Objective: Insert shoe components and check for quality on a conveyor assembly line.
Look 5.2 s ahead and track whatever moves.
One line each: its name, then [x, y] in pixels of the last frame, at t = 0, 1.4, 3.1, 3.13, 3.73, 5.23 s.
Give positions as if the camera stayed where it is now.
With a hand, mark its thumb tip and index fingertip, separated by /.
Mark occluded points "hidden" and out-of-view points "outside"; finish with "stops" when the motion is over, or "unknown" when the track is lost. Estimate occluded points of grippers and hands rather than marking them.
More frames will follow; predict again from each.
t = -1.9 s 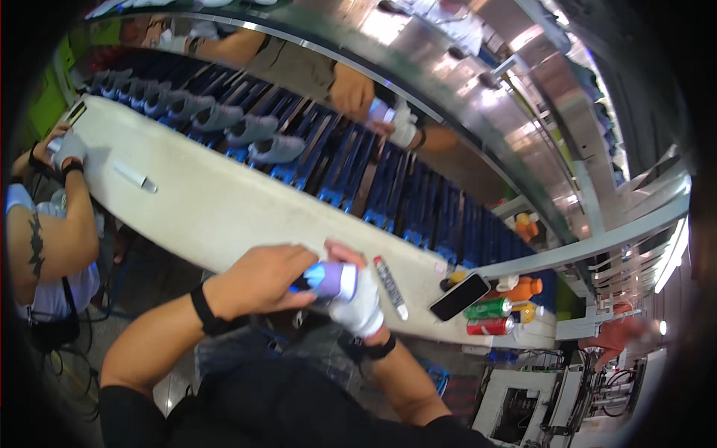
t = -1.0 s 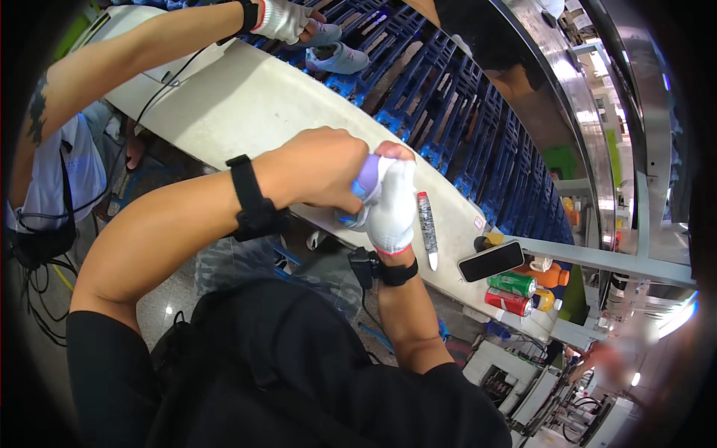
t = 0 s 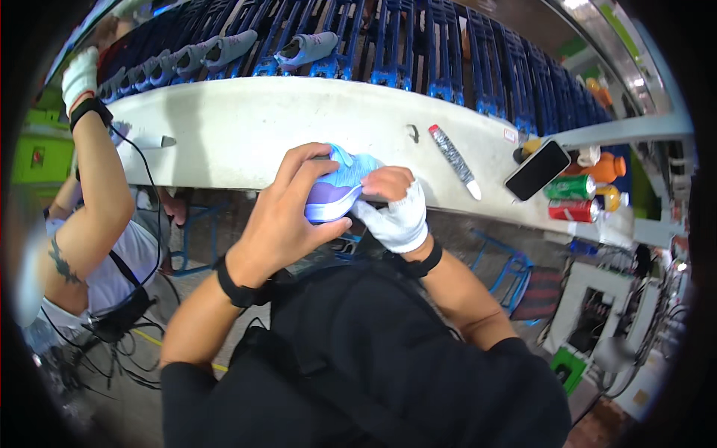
light blue and purple sneaker: [339, 185] [319, 184] [306, 187] [307, 188] [373, 177] hidden
tape-wrapped metal tool with red end: [455, 161] [367, 145] [427, 132] [435, 156] stops
light blue shoe upper: [308, 48] [308, 48] [308, 48] [308, 48] [308, 48] [381, 187]
left hand: [344, 221]/[340, 168] [320, 212]/[321, 153] [294, 208]/[292, 167] [292, 206]/[292, 168] [317, 119]/[321, 101] [377, 202]/[392, 181]
right hand: [354, 202]/[365, 188] [413, 102]/[385, 116] [382, 170]/[398, 137] [368, 185]/[381, 144] [349, 222]/[392, 147] outside

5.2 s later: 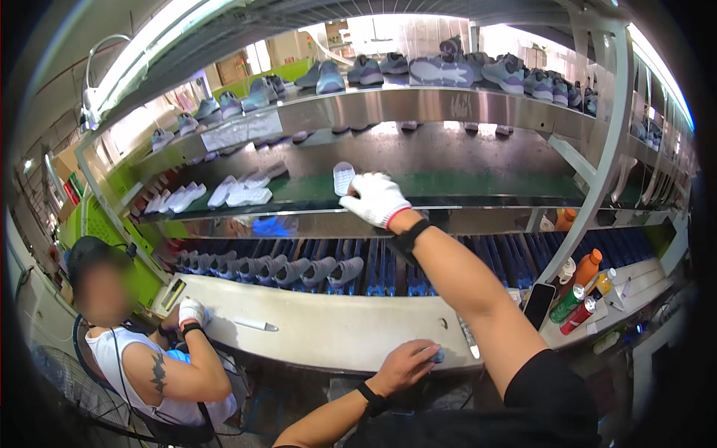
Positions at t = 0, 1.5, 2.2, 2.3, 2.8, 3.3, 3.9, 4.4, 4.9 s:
light blue shoe upper: [432, 355] [421, 354] [398, 358] [396, 360] [421, 356] [429, 358] [429, 357] [407, 347] [411, 329]
white and purple shoe sole: [344, 179] [425, 371] [395, 374] [395, 375] [418, 374] [439, 373] [438, 372] [424, 345] [426, 331]
left hand: [431, 364]/[438, 347] [422, 374]/[404, 372] [398, 379]/[388, 348] [396, 379]/[385, 350] [416, 380]/[419, 348] [430, 384]/[418, 375] [417, 385]/[416, 364] [412, 364]/[412, 334] [418, 344]/[405, 319]
right hand: [347, 203]/[352, 195] [424, 377]/[441, 368] [404, 382]/[416, 373] [401, 382]/[415, 372] [418, 392]/[430, 341] [424, 388]/[432, 360] [435, 390]/[439, 368] [410, 357]/[407, 322] [428, 310]/[421, 310]

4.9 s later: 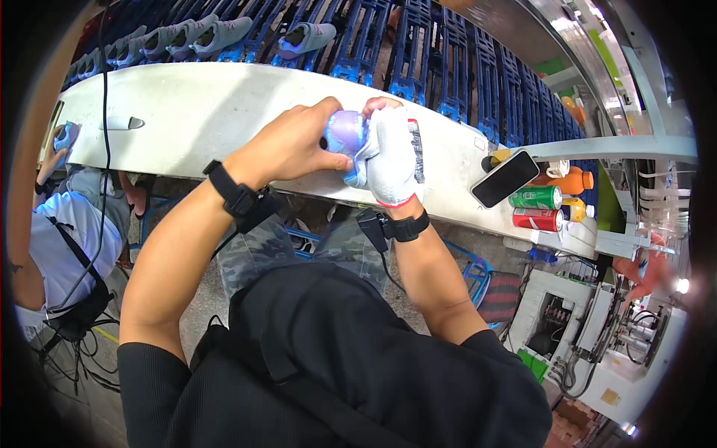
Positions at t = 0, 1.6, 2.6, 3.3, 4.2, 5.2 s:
light blue shoe upper: [345, 137] [310, 182] [393, 168] [626, 35] hidden hidden
light blue shoe upper: [306, 39] [306, 39] [338, 41] [360, 53] [260, 131] [353, 177]
white and purple shoe sole: [366, 146] [313, 205] [406, 193] [629, 76] hidden hidden
white and purple shoe sole: hidden hidden hidden hidden outside [343, 206]
left hand: [349, 163]/[337, 116] [304, 206]/[302, 149] [333, 50]/[317, 17] [346, 76]/[334, 41] [313, 137]/[327, 116] [335, 210]/[322, 197]
right hand: [380, 113]/[366, 110] [319, 212]/[336, 171] [376, 208]/[422, 153] [573, 49]/[656, 85] outside [345, 219]/[362, 205]

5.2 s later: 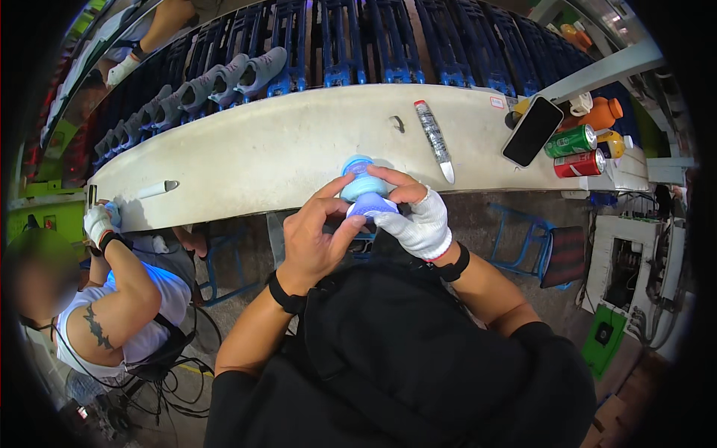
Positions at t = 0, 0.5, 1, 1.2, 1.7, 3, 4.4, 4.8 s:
light blue shoe upper: [364, 180] [356, 180] [335, 192] [325, 191] [335, 198] [353, 176] [388, 153] [342, 202]
white and purple shoe sole: [372, 207] [370, 211] [337, 219] [324, 219] [341, 221] [375, 203] [406, 148] [358, 220]
left hand: [361, 215]/[345, 207] [361, 218]/[335, 210] [353, 234]/[326, 165] [337, 234]/[307, 175] [337, 234]/[321, 185] [338, 213]/[336, 172] [390, 173]/[383, 123] [352, 246]/[340, 174]
right hand: [374, 221]/[386, 203] [368, 220]/[390, 204] [337, 228]/[354, 209] [343, 228]/[353, 204] [360, 219]/[362, 178] [421, 149]/[400, 136] [401, 120]/[380, 98] [364, 214]/[365, 180]

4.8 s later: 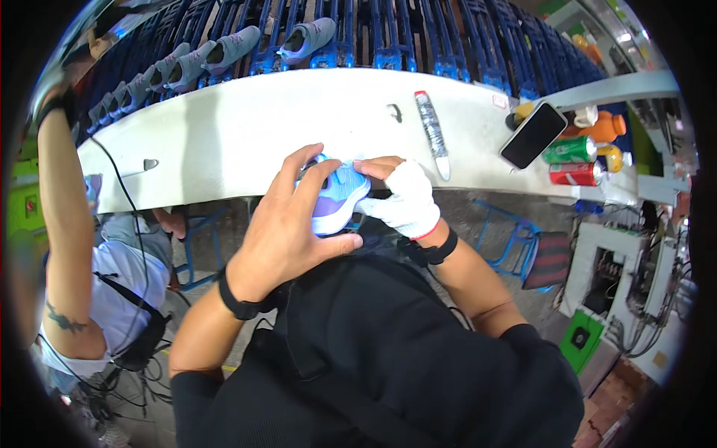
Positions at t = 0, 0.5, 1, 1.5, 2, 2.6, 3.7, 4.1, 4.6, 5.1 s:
light blue shoe upper: [337, 190] [373, 169] outside hidden hidden hidden hidden hidden hidden hidden
light blue shoe upper: [308, 39] [308, 39] [328, 40] [299, 142] [364, 185] [361, 172] [323, 176] [325, 181] [357, 197] [334, 202]
white and purple shoe sole: [350, 208] [385, 202] [567, 59] hidden hidden hidden hidden hidden hidden hidden
white and purple shoe sole: hidden hidden hidden hidden hidden [372, 210] [321, 204] [326, 204] [369, 221] [366, 235]
left hand: [343, 236]/[338, 161] [369, 181]/[335, 96] [319, 44]/[302, 45] [275, 123]/[276, 119] [358, 171]/[368, 146] [348, 202]/[334, 194] [333, 215]/[315, 152] [317, 221]/[307, 164] [363, 222]/[344, 200] [358, 244]/[348, 239]
right hand: [356, 202]/[360, 167] [362, 220]/[384, 147] [607, 108]/[604, 15] outside outside [386, 209]/[390, 194] [325, 216]/[342, 198] [335, 208]/[350, 187] [347, 244]/[365, 187] [345, 262]/[363, 207]

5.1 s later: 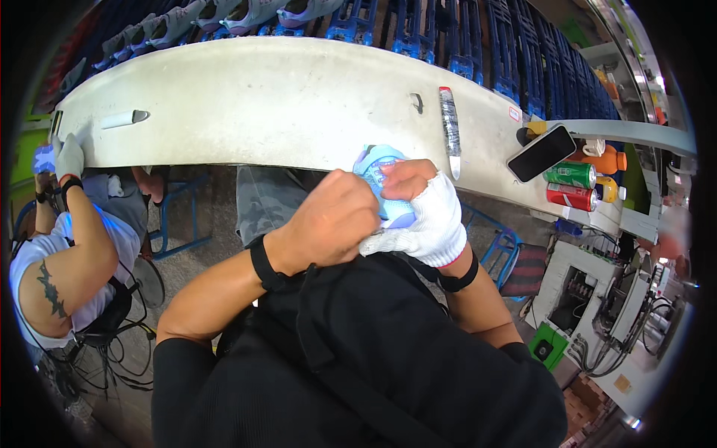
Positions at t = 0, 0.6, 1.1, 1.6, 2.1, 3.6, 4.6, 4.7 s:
light blue shoe upper: [383, 179] [396, 183] [384, 135] [368, 111] [433, 138] [405, 164] [304, 160] [306, 155]
light blue shoe upper: [308, 9] [308, 9] [308, 9] [308, 9] [308, 9] [351, 8] [223, 94] [234, 78]
white and purple shoe sole: [398, 220] [403, 214] [416, 137] [390, 123] [450, 135] [422, 192] [306, 183] [308, 178]
left hand: [373, 228]/[371, 221] [336, 189]/[362, 161] [392, 165]/[402, 103] [375, 141]/[353, 89] [422, 158]/[422, 118] [340, 30]/outside [197, 102]/[184, 88] [231, 85]/[216, 56]
right hand: [361, 245]/[389, 191] [430, 229]/[435, 192] [375, 149]/[390, 83] [391, 84]/[384, 76] [465, 112]/[449, 108] [393, 203]/[431, 154] [327, 189]/[329, 151] [326, 185]/[333, 146]

